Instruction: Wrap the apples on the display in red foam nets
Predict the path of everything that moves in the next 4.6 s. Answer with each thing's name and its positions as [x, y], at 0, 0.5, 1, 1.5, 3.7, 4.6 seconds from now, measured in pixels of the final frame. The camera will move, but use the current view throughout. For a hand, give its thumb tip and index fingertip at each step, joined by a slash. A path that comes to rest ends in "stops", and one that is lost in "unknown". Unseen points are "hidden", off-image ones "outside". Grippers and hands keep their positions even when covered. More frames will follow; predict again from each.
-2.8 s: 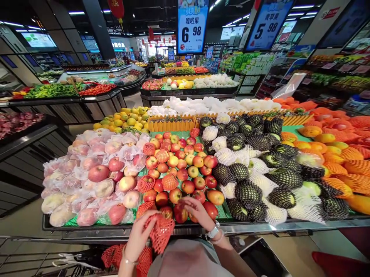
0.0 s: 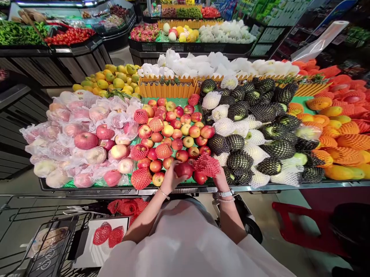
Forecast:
red foam net: [206, 165] [190, 172] [183, 171] [179, 172] [169, 177] [168, 175]
red apple: [183, 170] [178, 170] [177, 171] [177, 172] [167, 175] [166, 177]
left hand: [187, 174]/[181, 164] [182, 175]/[180, 165] [176, 169]/[176, 164] [174, 169]/[174, 165] [181, 179]/[165, 165] [180, 178]/[164, 156]
right hand: [207, 164]/[202, 160] [186, 180]/[185, 167] [185, 180]/[181, 167] [181, 179]/[179, 165] unknown

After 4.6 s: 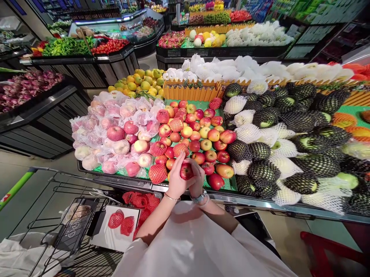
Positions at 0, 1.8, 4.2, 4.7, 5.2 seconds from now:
left hand: [197, 176]/[184, 153] [186, 187]/[172, 159] [193, 177]/[189, 167] [189, 175]/[190, 169] [190, 182]/[175, 158]

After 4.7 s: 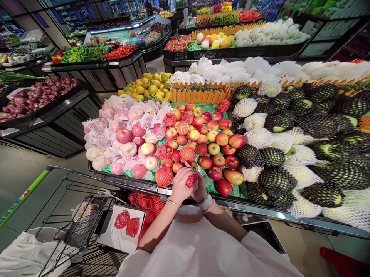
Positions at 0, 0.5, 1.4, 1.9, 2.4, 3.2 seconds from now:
red foam net: [191, 181] [189, 178] [190, 179] [190, 179] [186, 178] [180, 167]
red apple: [191, 181] [189, 178] [190, 176] [189, 178] [186, 178] [180, 167]
left hand: [196, 180]/[197, 174] [197, 187]/[182, 162] [197, 184]/[186, 168] [199, 185]/[181, 163] [188, 177]/[186, 168] [176, 164]/[176, 157]

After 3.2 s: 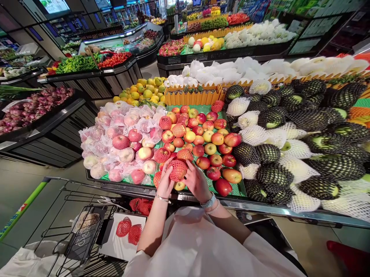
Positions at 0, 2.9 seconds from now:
red foam net: [178, 170] [174, 146]
red apple: [178, 170] [174, 145]
left hand: [174, 167]/[173, 160] [115, 198]/[100, 202]
right hand: [196, 165]/[185, 159] [201, 169]/[198, 167]

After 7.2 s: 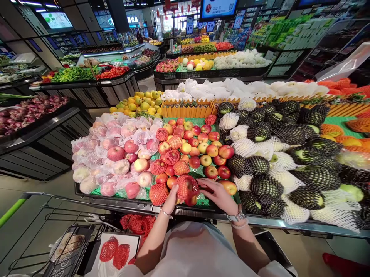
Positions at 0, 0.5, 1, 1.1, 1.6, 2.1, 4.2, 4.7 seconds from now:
red foam net: hidden [184, 188] [180, 186] [180, 187] [189, 194] [188, 198] hidden [192, 203]
red-yellow apple: [190, 185] [188, 183] [185, 182] [185, 184] [190, 187] [187, 191] hidden [188, 201]
right hand: [200, 190]/[194, 181] [194, 195]/[194, 196] [191, 191]/[193, 173] [192, 191]/[192, 172] [182, 199]/[193, 172] [181, 203]/[190, 175] unknown

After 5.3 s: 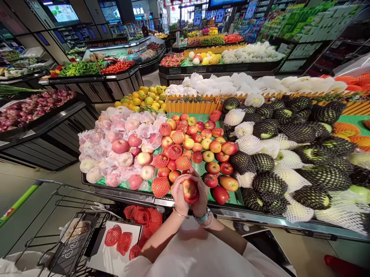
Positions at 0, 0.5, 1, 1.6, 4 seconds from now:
red foam net: [191, 196] [195, 192] [198, 181] [167, 132] [174, 137]
red-yellow apple: [190, 189] [195, 185] [197, 176] [167, 131] [175, 136]
left hand: [181, 184]/[189, 179] [186, 192]/[193, 174] [206, 186]/[191, 162] [173, 140]/[165, 128] unknown
right hand: [199, 183]/[188, 177] [206, 179]/[196, 173] [222, 173]/[209, 156] [219, 170]/[216, 164] [198, 175]/[196, 175]

